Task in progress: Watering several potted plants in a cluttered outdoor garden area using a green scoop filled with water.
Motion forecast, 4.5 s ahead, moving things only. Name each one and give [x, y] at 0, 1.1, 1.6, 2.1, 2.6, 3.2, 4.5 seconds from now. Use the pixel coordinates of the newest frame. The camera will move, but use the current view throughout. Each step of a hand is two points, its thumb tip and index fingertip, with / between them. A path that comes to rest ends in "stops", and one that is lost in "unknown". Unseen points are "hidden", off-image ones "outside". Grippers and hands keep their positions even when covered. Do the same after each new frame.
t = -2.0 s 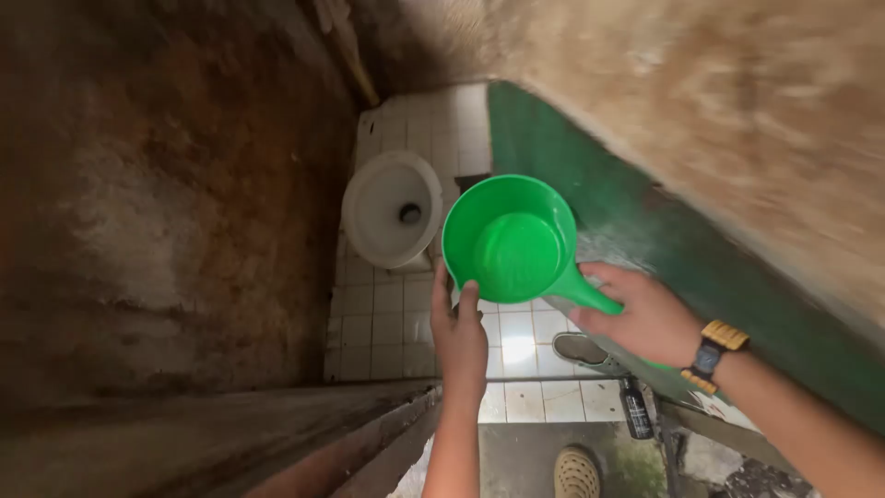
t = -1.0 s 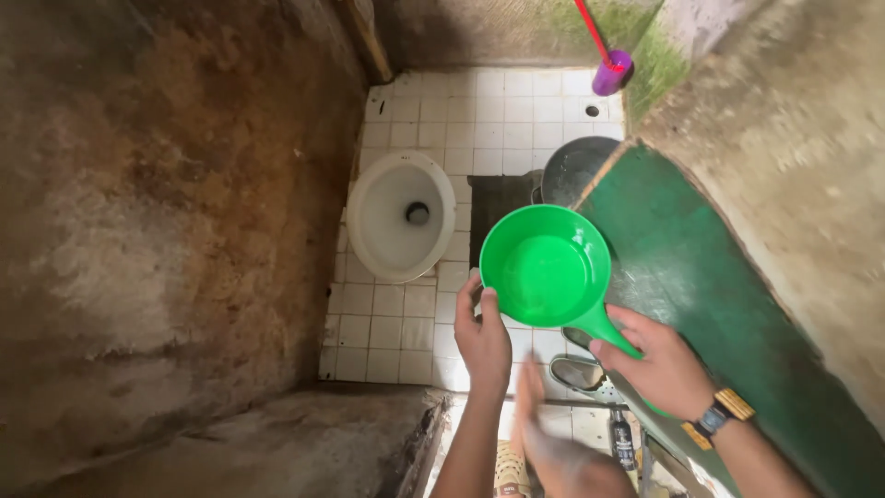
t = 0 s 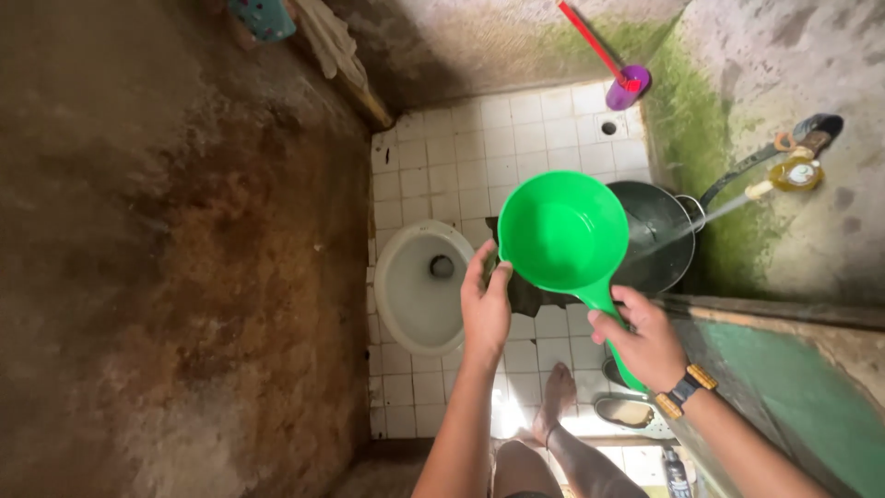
green plastic water scoop: [564, 234] [638, 259] [608, 239] [583, 251] [521, 225] [484, 231] [641, 265]
left hand: [503, 264]/[493, 241] [509, 201]/[504, 190] [484, 234]/[477, 226] [482, 238]/[477, 231] [488, 225]/[489, 207] [454, 221]/[480, 195] [510, 199]/[504, 195]
right hand: [593, 316]/[592, 299] [608, 282]/[621, 281] [581, 267]/[585, 273] [575, 301]/[585, 294] [533, 277]/[537, 263] [504, 263]/[503, 260] [611, 285]/[605, 291]

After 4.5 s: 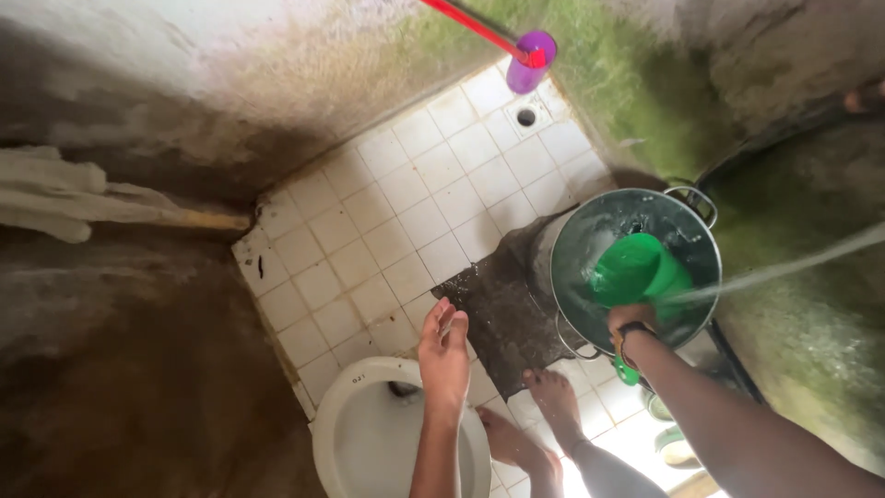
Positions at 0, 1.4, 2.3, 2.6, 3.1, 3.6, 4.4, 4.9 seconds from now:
green plastic water scoop: [640, 275] [561, 335] outside outside outside outside outside outside
left hand: [459, 314]/[445, 300] outside outside outside outside outside outside outside
right hand: [616, 315]/[612, 325] [593, 392]/[594, 399] outside outside outside outside outside outside

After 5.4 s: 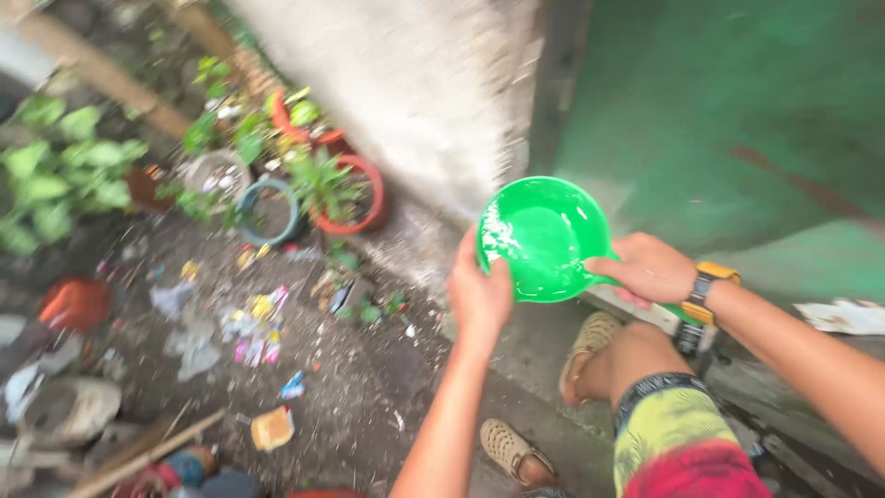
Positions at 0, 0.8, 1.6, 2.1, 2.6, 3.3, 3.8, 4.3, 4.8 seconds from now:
green plastic water scoop: [545, 239] [313, 375] [218, 431] outside outside outside outside outside outside
left hand: [495, 255]/[474, 223] [275, 430]/[234, 394] [192, 488]/[146, 468] outside outside outside/[5, 361] outside outside outside
right hand: [587, 262]/[604, 286] [384, 409]/[388, 387] [285, 437]/[282, 408] outside outside [18, 364]/[34, 345] outside/[1, 285] outside outside

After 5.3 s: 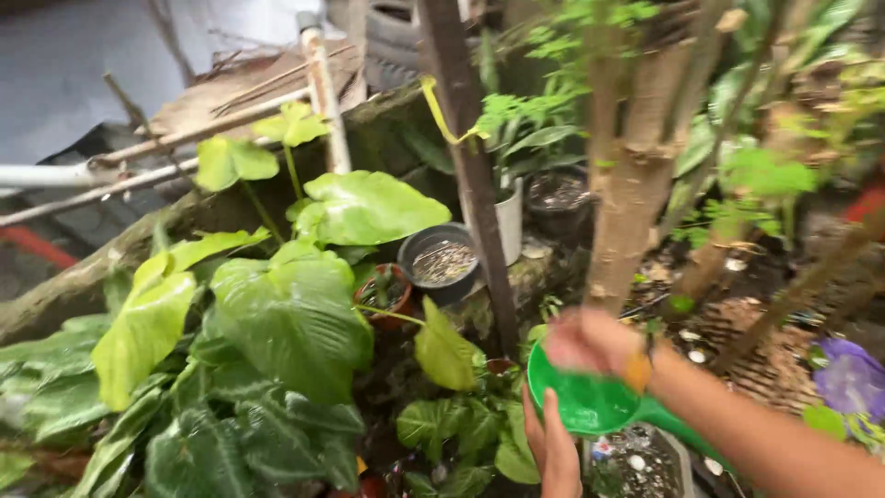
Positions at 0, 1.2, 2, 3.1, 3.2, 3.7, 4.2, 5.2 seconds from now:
green plastic water scoop: [585, 387] [518, 341] [487, 372] [459, 368] [458, 363] [374, 340] [145, 372] [11, 305]
left hand: [547, 391]/[531, 375] [482, 359]/[477, 356] [449, 392]/[445, 388] [420, 390]/[406, 386] [423, 383]/[405, 379] [333, 360]/[342, 355] [73, 399]/[149, 375] outside/[9, 302]
right hand: [558, 325]/[550, 327] [510, 302]/[501, 304] [472, 310]/[469, 312] [477, 344]/[469, 332] [480, 340]/[470, 327] [373, 327]/[373, 317] [177, 356]/[178, 340] [12, 263]/[7, 247]

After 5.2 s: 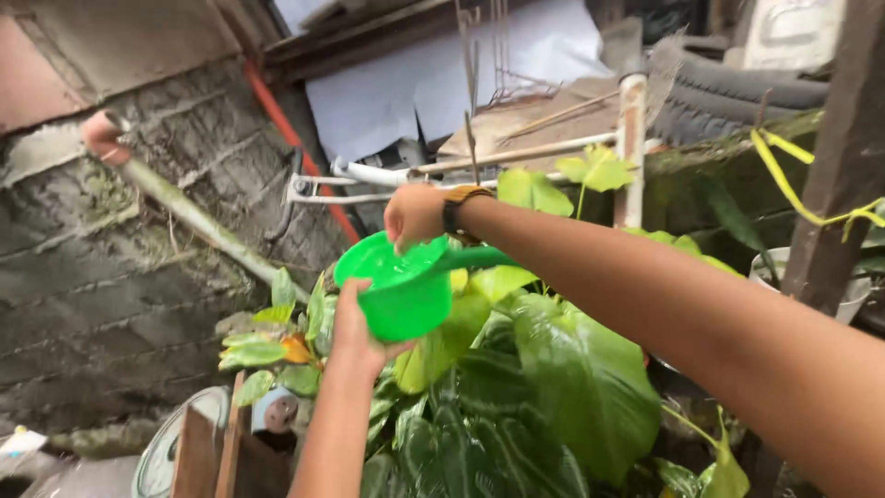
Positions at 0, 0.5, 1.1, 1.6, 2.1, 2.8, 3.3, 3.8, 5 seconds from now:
green plastic water scoop: [398, 286] [411, 273] [434, 244] [447, 235] [471, 245] [491, 235] [509, 235] [514, 236] [478, 321]
left hand: [365, 280]/[393, 282] [379, 265]/[386, 271] [404, 240]/[416, 241] [423, 227]/[429, 233] [445, 236]/[447, 245] [464, 229]/[468, 236] [485, 226]/[487, 233] [489, 230]/[488, 238] [444, 332]/[457, 326]
right hand: [401, 253]/[398, 239] [433, 201]/[426, 187] [446, 183]/[449, 175] [456, 242]/[461, 230] [480, 137]/[477, 117] [542, 116]/[540, 99] [507, 228]/[508, 223] [510, 230]/[505, 222] [519, 304]/[509, 288]

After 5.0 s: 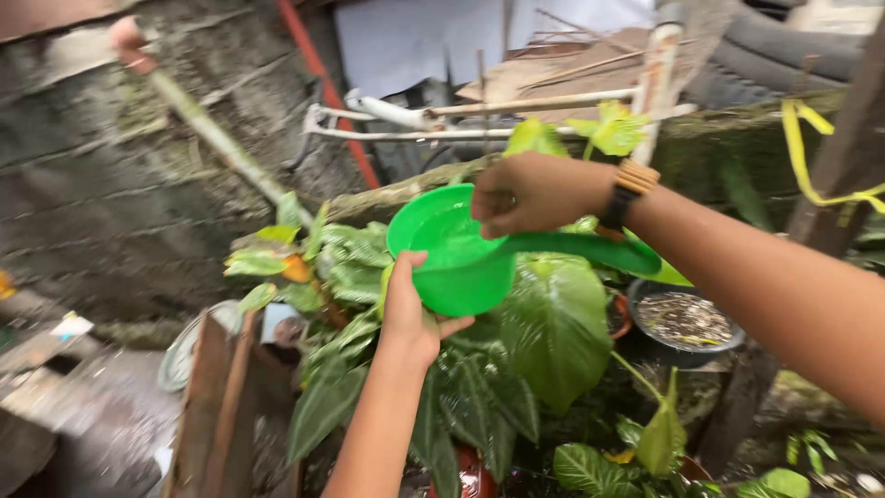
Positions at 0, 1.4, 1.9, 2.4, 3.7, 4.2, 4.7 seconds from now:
green plastic water scoop: [455, 250] outside outside [315, 488] [354, 420] [369, 413] [362, 411]
left hand: [419, 254]/[437, 255] outside outside outside/[278, 481] [321, 439]/[323, 417] [337, 430]/[339, 409] [332, 428]/[327, 408]
right hand: [488, 234]/[484, 219] outside outside [265, 425]/[276, 405] [365, 317]/[369, 282] [356, 422]/[360, 420] [346, 380]/[349, 361]

